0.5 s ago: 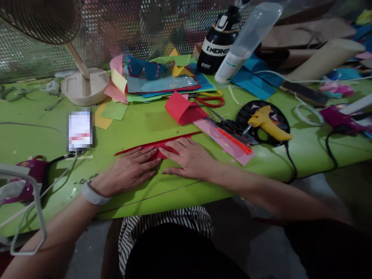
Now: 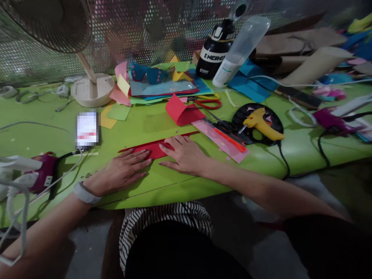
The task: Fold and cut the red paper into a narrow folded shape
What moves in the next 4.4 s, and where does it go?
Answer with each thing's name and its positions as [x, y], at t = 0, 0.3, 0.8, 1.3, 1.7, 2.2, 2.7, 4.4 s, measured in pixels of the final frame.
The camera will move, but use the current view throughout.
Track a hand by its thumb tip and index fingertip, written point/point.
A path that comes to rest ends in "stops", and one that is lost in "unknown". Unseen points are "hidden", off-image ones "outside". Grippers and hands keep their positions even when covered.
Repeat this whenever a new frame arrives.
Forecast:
long narrow folded red paper: [158, 148] [155, 148] [156, 149] [158, 148] [159, 147] [159, 149] [162, 145] [169, 142]
left hand: [146, 174]/[156, 160] [145, 176]/[154, 161] [146, 177]/[154, 162] [149, 177]/[155, 164] [164, 156]/[151, 169] [149, 161]/[136, 173] [154, 150]/[159, 143] [165, 141]/[163, 147]
right hand: [160, 165]/[160, 146] [163, 153]/[169, 153] [159, 160]/[171, 160] [164, 159]/[176, 160] [163, 159]/[176, 160] [165, 158]/[176, 159] [173, 151]/[172, 152] [172, 149]/[174, 150]

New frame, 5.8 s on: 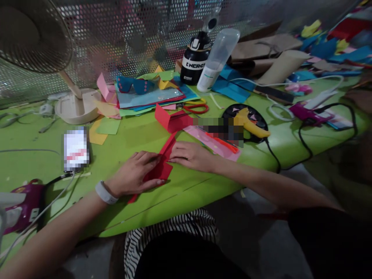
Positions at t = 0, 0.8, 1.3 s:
left hand: [163, 183]/[163, 161] [164, 192]/[167, 163] [165, 192]/[170, 164]
right hand: [170, 161]/[170, 162] [173, 152]/[176, 155] [173, 151]/[176, 154]

